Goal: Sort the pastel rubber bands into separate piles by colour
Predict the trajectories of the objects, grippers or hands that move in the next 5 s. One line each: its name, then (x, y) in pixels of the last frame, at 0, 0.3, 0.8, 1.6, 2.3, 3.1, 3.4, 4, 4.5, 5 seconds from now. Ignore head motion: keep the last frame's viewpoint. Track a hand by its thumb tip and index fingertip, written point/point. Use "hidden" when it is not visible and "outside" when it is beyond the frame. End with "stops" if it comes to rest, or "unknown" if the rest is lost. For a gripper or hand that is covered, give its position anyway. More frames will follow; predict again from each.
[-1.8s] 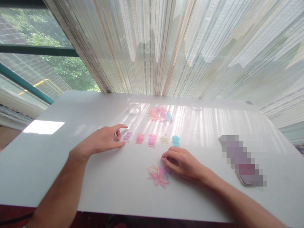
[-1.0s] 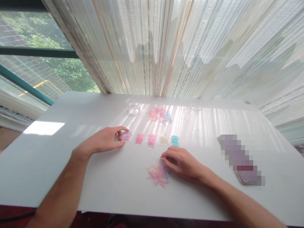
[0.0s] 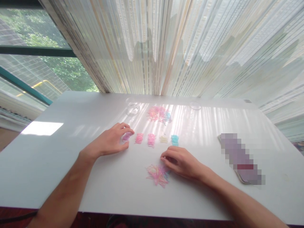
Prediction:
blue rubber band: hidden hidden hidden hidden hidden (166, 168) (166, 165) (176, 146) stops
left hand: (127, 142)/(133, 135) (126, 142)/(133, 134) (128, 139)/(134, 131) (156, 163)/(160, 163) (150, 169)/(157, 165) (161, 169)/(162, 168) (160, 165)/(162, 165) (158, 166)/(159, 165) stops
right hand: (163, 158)/(162, 162) (163, 158)/(163, 162) (165, 159)/(163, 162) (172, 180)/(175, 178) (171, 176)/(171, 176) (170, 167)/(170, 171) (172, 165)/(171, 169) (181, 147)/(179, 150) (181, 148)/(180, 150) (181, 148)/(179, 147)

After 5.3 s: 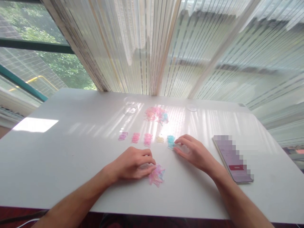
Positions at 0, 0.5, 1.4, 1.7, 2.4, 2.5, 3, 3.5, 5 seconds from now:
yellow rubber band: hidden hidden hidden hidden hidden hidden (154, 164) (160, 143) (160, 143)
left hand: (153, 166)/(154, 167) (152, 166)/(153, 167) (146, 164)/(152, 166) (149, 167)/(153, 169) (148, 168)/(152, 170) (148, 167)/(152, 169) (150, 162)/(152, 164) (154, 142)/(155, 144) (136, 167)/(142, 167)
right hand: (177, 148)/(175, 145) (175, 149)/(173, 149) (172, 149)/(171, 149) (162, 170)/(160, 170) (159, 176)/(158, 175) (159, 176)/(158, 174) (163, 165)/(161, 167) (171, 153)/(169, 156) (161, 178)/(159, 172)

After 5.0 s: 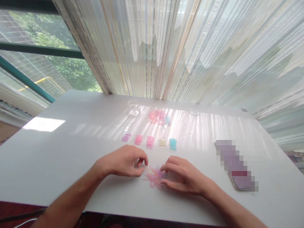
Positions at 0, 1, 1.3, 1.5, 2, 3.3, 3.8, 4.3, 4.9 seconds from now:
pale yellow rubber band: hidden (149, 171) (155, 162) (160, 161) (162, 158) (163, 147) hidden hidden hidden
pink rubber band: hidden hidden hidden hidden hidden hidden (147, 169) (157, 167) (164, 159)
left hand: (138, 169)/(144, 168) (141, 170)/(146, 173) (149, 161)/(152, 164) (154, 160)/(157, 163) (155, 158)/(159, 160) (150, 161)/(151, 163) (137, 168)/(138, 173) (152, 168)/(153, 169) (158, 159)/(162, 160)
right hand: (163, 180)/(161, 174) (166, 169)/(164, 170) (166, 167)/(163, 166) (166, 166)/(164, 164) (167, 160)/(165, 161) (169, 160)/(169, 164) (168, 162)/(167, 166) (165, 168)/(163, 164) (169, 161)/(167, 163)

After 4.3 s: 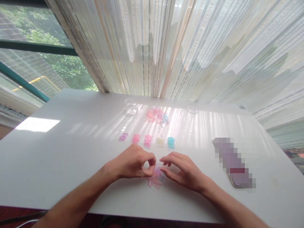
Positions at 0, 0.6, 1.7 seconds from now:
pink rubber band: (155, 167) (162, 158) (162, 155)
left hand: (150, 167)/(151, 169) (156, 158)/(160, 159) (157, 154)/(158, 155)
right hand: (163, 168)/(161, 163) (167, 160)/(165, 162) (169, 156)/(166, 159)

